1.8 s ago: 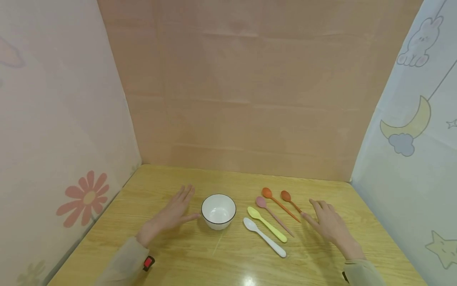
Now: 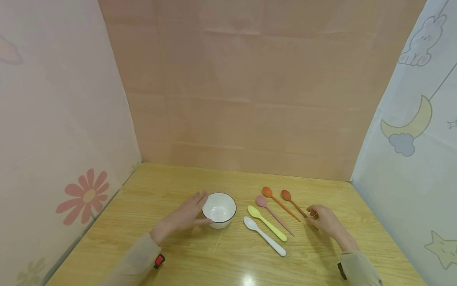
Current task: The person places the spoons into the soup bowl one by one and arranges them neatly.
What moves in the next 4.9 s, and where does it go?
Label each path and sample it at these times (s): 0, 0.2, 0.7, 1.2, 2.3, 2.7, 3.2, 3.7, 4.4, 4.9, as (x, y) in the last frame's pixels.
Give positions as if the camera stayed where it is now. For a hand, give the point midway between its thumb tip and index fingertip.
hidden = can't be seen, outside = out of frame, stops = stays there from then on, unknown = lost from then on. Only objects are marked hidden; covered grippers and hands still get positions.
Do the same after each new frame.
dark red-orange spoon: (296, 206) (296, 206) (296, 206) (296, 205) (297, 205) (296, 201) (294, 199) (287, 196) (274, 193) (266, 194)
right hand: (312, 219) (312, 219) (313, 221) (312, 221) (315, 219) (316, 216) (313, 213) (306, 209) (294, 204) (286, 203)

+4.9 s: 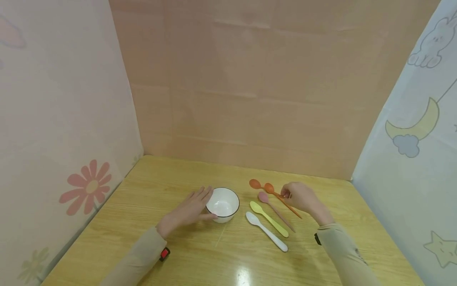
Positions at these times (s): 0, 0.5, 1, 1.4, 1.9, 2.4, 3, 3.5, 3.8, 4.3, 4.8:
dark red-orange spoon: (270, 191) (263, 192) (258, 192) (254, 193) (250, 194) (245, 199) (240, 203) (238, 205) (236, 205) stops
right hand: (289, 200) (283, 200) (279, 200) (273, 201) (268, 202) (265, 205) (261, 208) (257, 208) stops

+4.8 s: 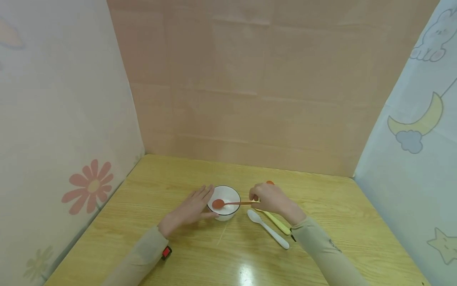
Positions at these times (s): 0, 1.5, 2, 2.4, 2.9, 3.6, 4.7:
right hand: (257, 206) (282, 206) (289, 207) (293, 209) (295, 208) (297, 209) (299, 210)

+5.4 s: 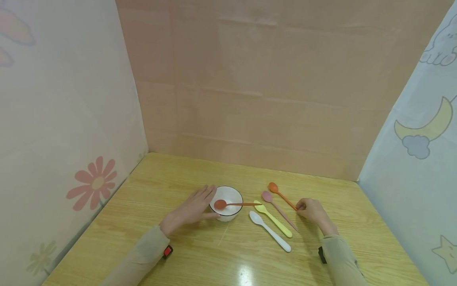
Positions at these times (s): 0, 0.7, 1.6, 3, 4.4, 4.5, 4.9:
bright orange spoon: (286, 200) (286, 200) (287, 199) (282, 191) (271, 188) (269, 189) (267, 188)
right hand: (302, 213) (303, 213) (306, 212) (303, 204) (293, 199) stops

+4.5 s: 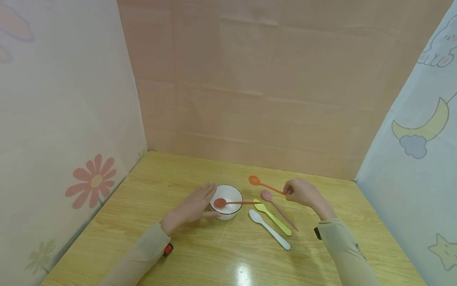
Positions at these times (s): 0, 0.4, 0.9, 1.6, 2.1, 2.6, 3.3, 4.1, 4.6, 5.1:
bright orange spoon: (269, 188) (267, 187) (263, 186) (257, 187) (251, 189) (247, 191) (242, 195) (239, 198) stops
right hand: (292, 198) (290, 197) (286, 195) (281, 194) (274, 194) (269, 197) (266, 198) (261, 200) stops

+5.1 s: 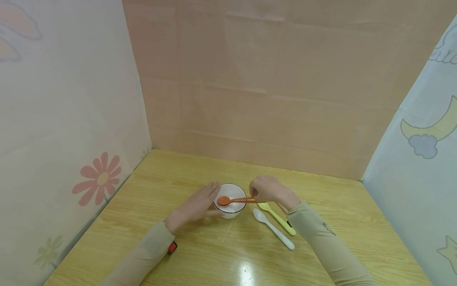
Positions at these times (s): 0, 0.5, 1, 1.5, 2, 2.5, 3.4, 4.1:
right hand: (262, 199) (264, 196) (270, 196) (273, 198) (275, 198) (284, 201) (291, 210) (295, 218)

